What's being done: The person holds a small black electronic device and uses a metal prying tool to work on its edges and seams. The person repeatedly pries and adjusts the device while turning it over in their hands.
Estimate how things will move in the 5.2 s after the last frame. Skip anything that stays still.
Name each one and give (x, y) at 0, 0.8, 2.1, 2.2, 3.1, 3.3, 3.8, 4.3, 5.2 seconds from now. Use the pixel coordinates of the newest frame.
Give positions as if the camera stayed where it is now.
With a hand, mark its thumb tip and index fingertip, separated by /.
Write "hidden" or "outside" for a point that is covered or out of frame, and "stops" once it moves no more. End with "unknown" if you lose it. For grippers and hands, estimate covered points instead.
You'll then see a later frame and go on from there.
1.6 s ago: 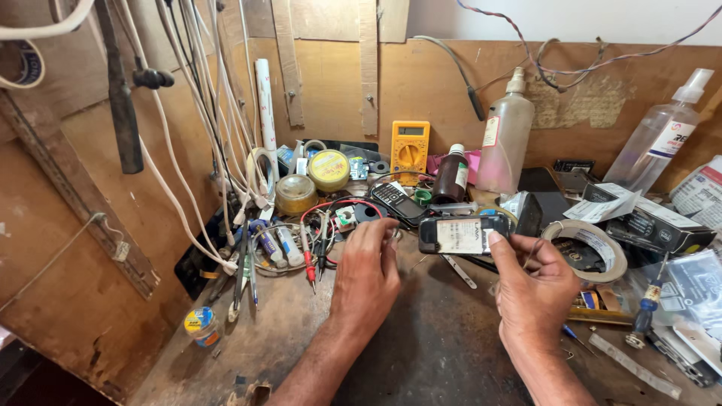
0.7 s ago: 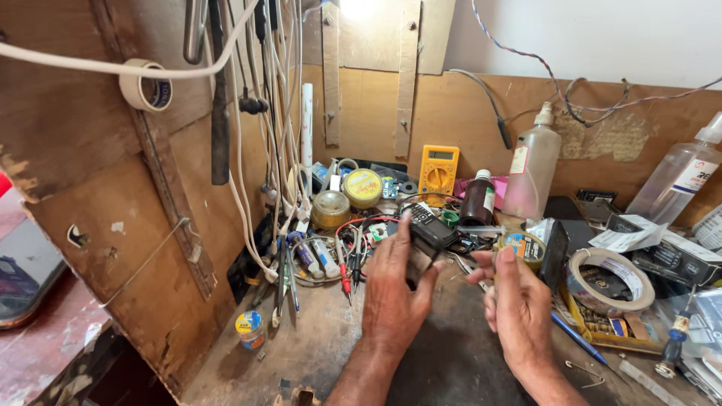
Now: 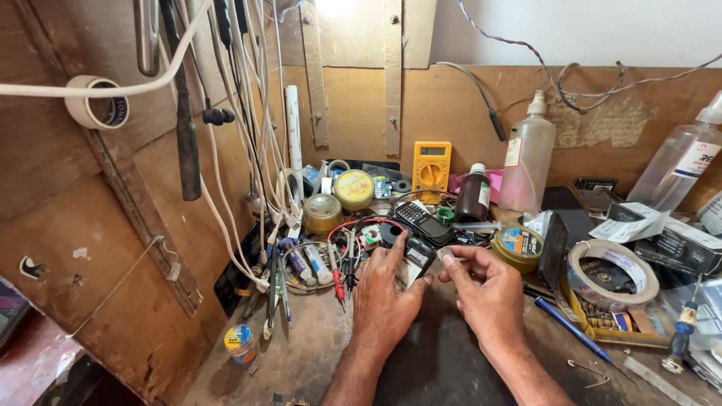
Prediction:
small black phone with white label: (413, 264) (414, 267) (408, 271) stops
flat metal prying tool: (450, 262) (449, 263) (439, 257) (439, 257) (434, 266) (433, 262) (431, 279) (428, 278) (452, 288)
left hand: (428, 283)/(403, 231) (429, 285)/(406, 233) (419, 294)/(397, 240) (417, 299)/(396, 241) (414, 304)/(395, 250) (415, 301)/(394, 247) (420, 301)/(386, 243) (417, 301)/(390, 244) (427, 289)/(398, 244)
right hand: (447, 260)/(445, 253) (445, 261)/(444, 255) (437, 258)/(435, 255) (437, 258)/(435, 254) (434, 265)/(431, 262) (429, 261)/(427, 255) (429, 274)/(428, 275) (428, 274)/(425, 273) (446, 260)/(443, 256)

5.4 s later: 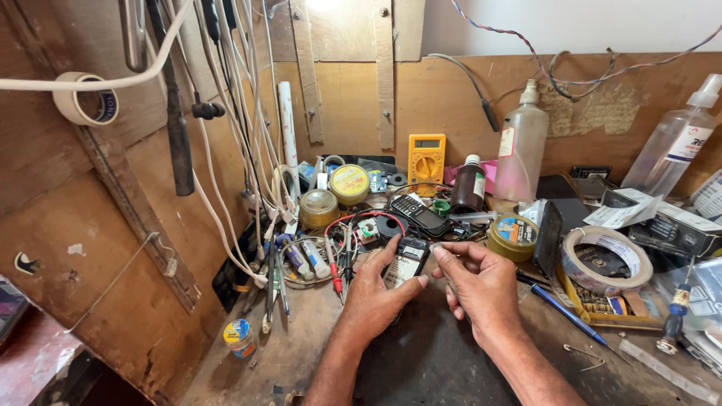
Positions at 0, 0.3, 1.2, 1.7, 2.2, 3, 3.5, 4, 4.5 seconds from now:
flat metal prying tool: (449, 279) (449, 279) (451, 277) (456, 280) (452, 280) (452, 286) (433, 258) (439, 263) (437, 263)
left hand: (424, 283)/(396, 239) (426, 285)/(398, 239) (426, 284)/(401, 238) (425, 274)/(402, 239) (423, 267)/(400, 238) (416, 269)/(402, 234) stops

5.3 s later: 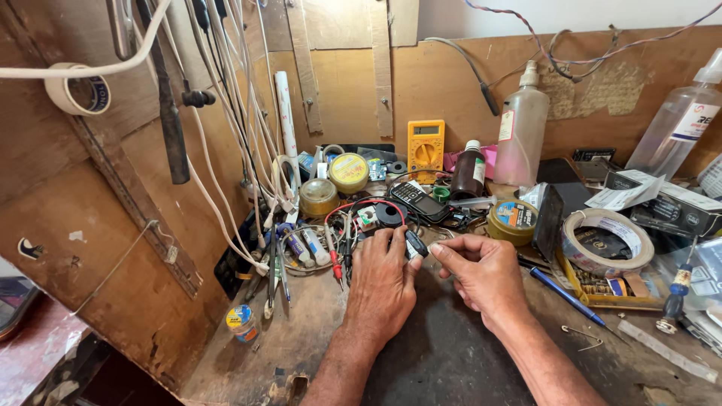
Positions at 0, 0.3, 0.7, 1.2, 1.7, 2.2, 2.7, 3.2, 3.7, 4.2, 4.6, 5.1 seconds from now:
flat metal prying tool: (438, 253) (455, 273) (439, 253) (431, 246) (448, 273) (429, 244) (431, 242) (435, 240) (429, 243) (431, 249) (428, 246) (432, 242)
right hand: (436, 248)/(435, 250) (439, 247)/(437, 250) (437, 246)/(436, 249) (432, 243)/(429, 242) (435, 245)/(433, 251) (429, 243)/(426, 240) (433, 243)/(429, 240) (436, 240)/(430, 235) (432, 244)/(425, 239) (430, 247)/(427, 241) (429, 247)/(423, 242) (432, 244)/(431, 235)

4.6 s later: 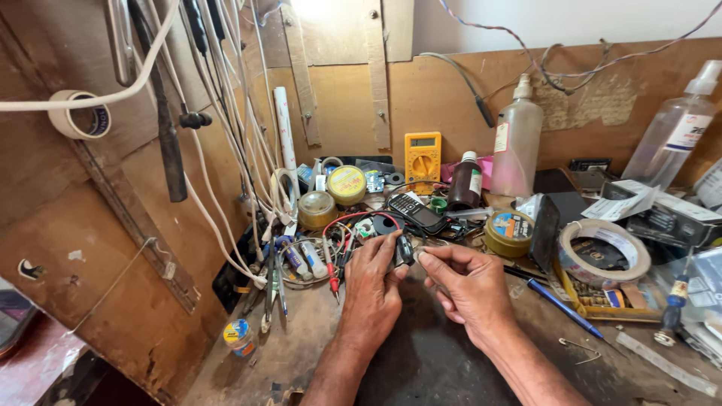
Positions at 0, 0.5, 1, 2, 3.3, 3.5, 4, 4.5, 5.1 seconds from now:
small black phone with white label: (403, 253) (404, 249) (399, 250) (392, 264) (402, 265) stops
flat metal prying tool: (424, 258) (428, 254) (439, 252) (431, 259) (434, 264) (422, 247) (421, 248) (424, 250) (427, 254)
left hand: (398, 271)/(397, 232) (404, 270)/(394, 228) (410, 264)/(386, 227) (412, 261)/(369, 224) (426, 268)/(384, 223) (429, 272)/(388, 224) (424, 272)/(385, 226) (425, 274)/(390, 229) (427, 274)/(383, 227)
right hand: (425, 259)/(420, 255) (429, 256)/(428, 247) (440, 253)/(437, 249) (432, 261)/(436, 247) (419, 246)/(421, 250) (421, 245)/(425, 243) (422, 247)/(426, 248) (423, 249)/(426, 253) (427, 253)/(427, 252)

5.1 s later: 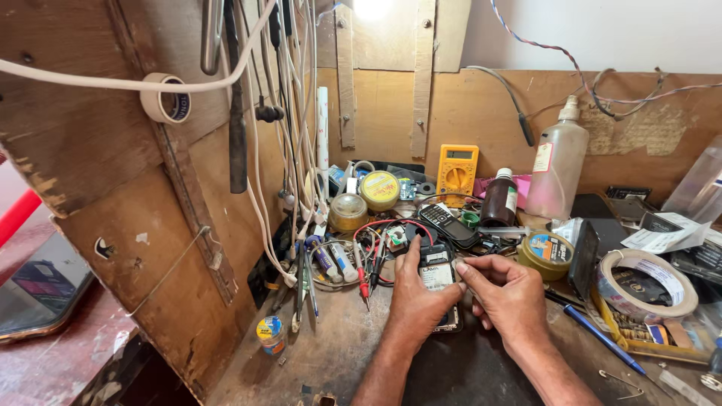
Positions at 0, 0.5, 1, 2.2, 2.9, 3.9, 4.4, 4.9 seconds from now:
small black phone with white label: (439, 280) (438, 279) (436, 279) (432, 262) (438, 256) (435, 260) (439, 250) (421, 249)
flat metal prying tool: (461, 268) (459, 267) (454, 264) (472, 249) (466, 249) (473, 279) (467, 254) (474, 246)
left hand: (461, 289)/(416, 237) (459, 292)/(422, 238) (453, 289)/(430, 238) (452, 271)/(407, 211) (449, 273)/(423, 221) (454, 277)/(430, 222) (458, 266)/(428, 222) (439, 256)/(410, 215)
right hand: (462, 267)/(460, 266) (460, 266)/(462, 269) (456, 264)/(455, 265) (475, 251)/(474, 246) (467, 254)/(464, 248) (466, 255)/(461, 252) (468, 254)/(464, 248) (474, 252)/(473, 243)

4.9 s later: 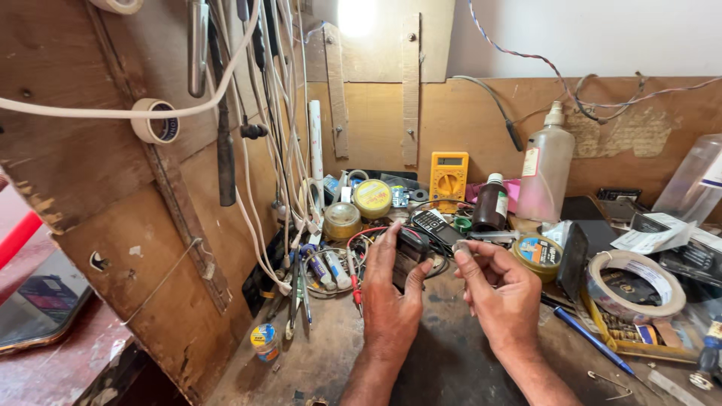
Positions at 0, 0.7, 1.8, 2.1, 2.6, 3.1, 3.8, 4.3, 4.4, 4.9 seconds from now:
small black phone with white label: (408, 255) (429, 254) (423, 257) (422, 257) (426, 258) (425, 255) (434, 256) (427, 255) stops
flat metal prying tool: (461, 250) (451, 258) (445, 260) (454, 283) (449, 259) (445, 264) (476, 276) (452, 277) (447, 272) (444, 261)
left hand: (426, 262)/(397, 222) (435, 272)/(417, 224) (430, 275)/(415, 225) (430, 275)/(414, 226) (428, 275)/(414, 225) (426, 275)/(410, 225) (433, 272)/(419, 226) (416, 277)/(418, 223) (414, 277)/(418, 223) (421, 274)/(418, 223)
right hand: (461, 257)/(461, 248) (452, 260)/(455, 246) (448, 263)/(446, 257) (446, 262)/(442, 255) (452, 261)/(452, 247) (449, 266)/(452, 249) (457, 263)/(464, 249) (447, 262)/(445, 256) (446, 263)/(444, 254) (446, 262)/(448, 248)

